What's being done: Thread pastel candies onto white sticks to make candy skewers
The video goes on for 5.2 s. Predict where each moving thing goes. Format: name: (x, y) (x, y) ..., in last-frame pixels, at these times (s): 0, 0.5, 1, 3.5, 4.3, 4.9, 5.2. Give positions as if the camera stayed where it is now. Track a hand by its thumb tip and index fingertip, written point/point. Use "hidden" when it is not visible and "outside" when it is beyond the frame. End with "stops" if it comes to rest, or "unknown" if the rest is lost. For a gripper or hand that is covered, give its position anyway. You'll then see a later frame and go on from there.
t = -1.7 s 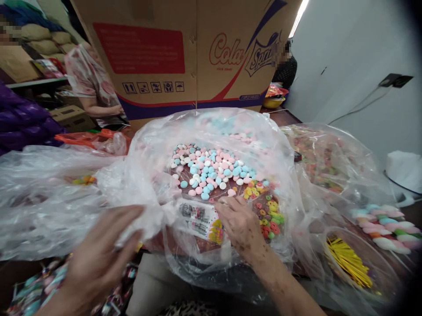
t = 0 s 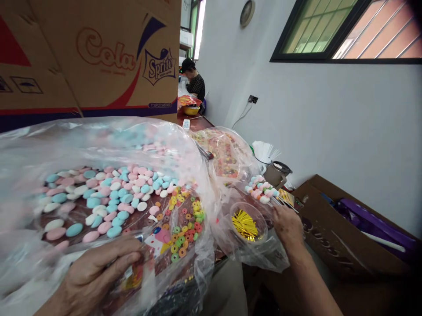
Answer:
pastel candy skewer with orange rings: hidden (212, 231) (185, 251) (166, 256) (142, 247) (142, 247) (135, 248)
clear printed candy wrapper: (135, 249) (127, 262) (130, 263) (104, 265) (124, 239) (126, 242) (123, 239)
left hand: (140, 253)/(143, 257) (136, 256)/(144, 267) (136, 260)/(137, 274) (167, 271)/(180, 232) (115, 211)/(117, 218) (120, 217)/(118, 225) (116, 217)/(121, 223)
right hand: (275, 210)/(271, 214) (244, 238)/(233, 229) (230, 238)/(218, 237) (183, 259)/(177, 273) (175, 262)/(170, 273) (174, 260)/(172, 274) (158, 270)/(158, 285)

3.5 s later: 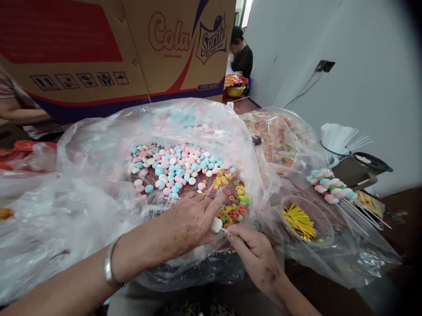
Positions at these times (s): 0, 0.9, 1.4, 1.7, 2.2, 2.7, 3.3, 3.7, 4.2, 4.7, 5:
pastel candy skewer with orange rings: (215, 225) (199, 212) (198, 212) (193, 211) (192, 214) (183, 213) (190, 209) (196, 205) (188, 212) stops
clear printed candy wrapper: (173, 217) (184, 202) (184, 205) (181, 202) (186, 205) (175, 203) (184, 198) (189, 196) (180, 201) (183, 202) (184, 200)
left hand: (221, 237)/(233, 208) (179, 179)/(181, 184) (181, 184)/(181, 190) (178, 184)/(182, 189) (186, 185)/(185, 193) (174, 180)/(175, 184) (184, 181)/(185, 188) (199, 194)/(199, 198) (180, 176)/(178, 184) (183, 180)/(185, 184) (187, 181)/(188, 187)
right hand: (231, 233)/(225, 242) (225, 232)/(220, 240) (224, 230)/(220, 241) (211, 234)/(210, 246) (208, 234)/(207, 247) (200, 240)/(199, 255) (205, 237)/(198, 249) (209, 232)/(207, 247) (209, 247)/(202, 256) (203, 247)/(196, 255) (207, 244)/(198, 244)

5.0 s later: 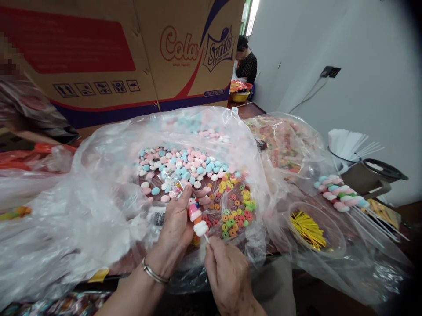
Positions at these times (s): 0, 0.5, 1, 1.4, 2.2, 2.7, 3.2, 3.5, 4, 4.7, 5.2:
clear printed candy wrapper: (191, 204) (189, 204) (192, 208) (193, 203) (192, 208) (193, 204) (189, 207) (190, 208) (197, 210) (189, 206) (190, 208)
left hand: (194, 185)/(194, 191) (192, 184)/(192, 184) (202, 184)/(195, 196) (208, 194)/(207, 205) (193, 188)/(193, 195) (191, 185)/(195, 191) (188, 182)/(190, 198) (186, 183)/(189, 199) (199, 189)/(202, 209) (188, 183)/(189, 191) (185, 186)/(187, 191)
right hand: (213, 249)/(204, 249) (214, 242)/(212, 254) (216, 246)/(210, 251) (215, 233)/(213, 249) (220, 238)/(217, 251) (218, 236)/(218, 251) (215, 237)/(215, 257) (218, 239)/(215, 256) (212, 241)/(208, 251) (213, 244)/(207, 250) (211, 245)/(204, 251)

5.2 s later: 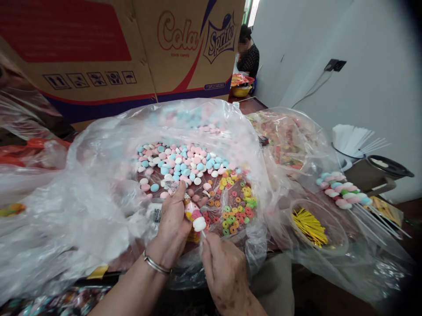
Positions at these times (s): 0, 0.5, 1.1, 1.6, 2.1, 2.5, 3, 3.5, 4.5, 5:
left hand: (184, 182)/(187, 188) (195, 185)/(195, 193) (189, 187)/(193, 196) (194, 188)/(197, 199) (192, 188)/(196, 197) (193, 184)/(200, 197) (196, 190)/(194, 194) (192, 189)/(198, 191) (185, 187)/(192, 191) (186, 186)/(190, 193)
right hand: (211, 243)/(203, 248) (212, 238)/(205, 247) (214, 238)/(208, 249) (215, 239)/(208, 250) (213, 236)/(209, 248) (211, 234)/(207, 249) (207, 236)/(207, 252) (212, 231)/(213, 248) (213, 228)/(211, 243) (210, 231)/(210, 243)

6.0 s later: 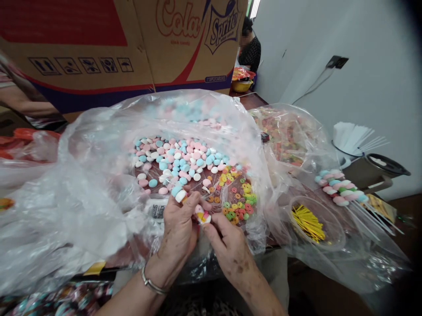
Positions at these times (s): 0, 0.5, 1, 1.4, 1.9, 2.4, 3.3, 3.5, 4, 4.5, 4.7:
pastel candy skewer with orange rings: (194, 208) (191, 200) (191, 204) (194, 204) (196, 216) (209, 220) (213, 217) (214, 214) (207, 201) (214, 201) (213, 201)
clear printed candy wrapper: (192, 205) (189, 197) (188, 201) (193, 199) (196, 212) (209, 216) (215, 214) (216, 211) (208, 198) (215, 198) (215, 198)
left hand: (201, 190)/(190, 190) (209, 192)/(200, 198) (183, 173)/(184, 180) (190, 178)/(193, 189) (201, 189)/(203, 202) (211, 235)/(217, 237) (208, 241)/(198, 260) (205, 242)/(202, 253) (203, 232)/(198, 240) (206, 236)/(206, 244) (205, 236)/(206, 242)
right hand: (209, 224)/(206, 232) (208, 230)/(200, 235) (209, 228)/(204, 243) (205, 228)/(202, 243) (208, 227)/(201, 228) (225, 233)/(219, 241) (214, 244)/(206, 253) (212, 243)/(206, 252) (220, 232)/(213, 232) (218, 226)/(209, 223) (219, 224)/(209, 224)

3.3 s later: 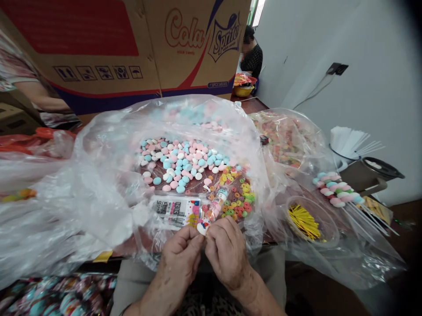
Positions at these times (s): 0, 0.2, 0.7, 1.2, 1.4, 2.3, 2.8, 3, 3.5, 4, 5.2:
pastel candy skewer with orange rings: (212, 212) (214, 209) (208, 197) (213, 196) (213, 197) (225, 195) (222, 196) (212, 191) (215, 186) (206, 181) (180, 235)
clear printed candy wrapper: (214, 209) (216, 206) (209, 193) (215, 194) (215, 194) (226, 193) (223, 193) (212, 189) (216, 185) (206, 181) (180, 235)
left hand: (208, 233)/(198, 250) (205, 234)/(202, 243) (203, 224)/(199, 232) (206, 229)/(205, 236) (205, 228)/(206, 234) (215, 223)/(212, 241) (214, 224)/(216, 225) (208, 221)/(211, 228) (204, 220)/(205, 234) (204, 217)/(205, 231) (220, 223)/(219, 233)
right hand: (213, 235)/(206, 243) (211, 235)/(206, 243) (219, 224)/(212, 223) (217, 218)/(209, 216) (218, 217)/(209, 218) (227, 186)/(223, 185) (212, 201)/(209, 199) (202, 213)/(204, 202) (215, 212)/(209, 215) (224, 209)/(217, 220) (218, 218)/(218, 226)

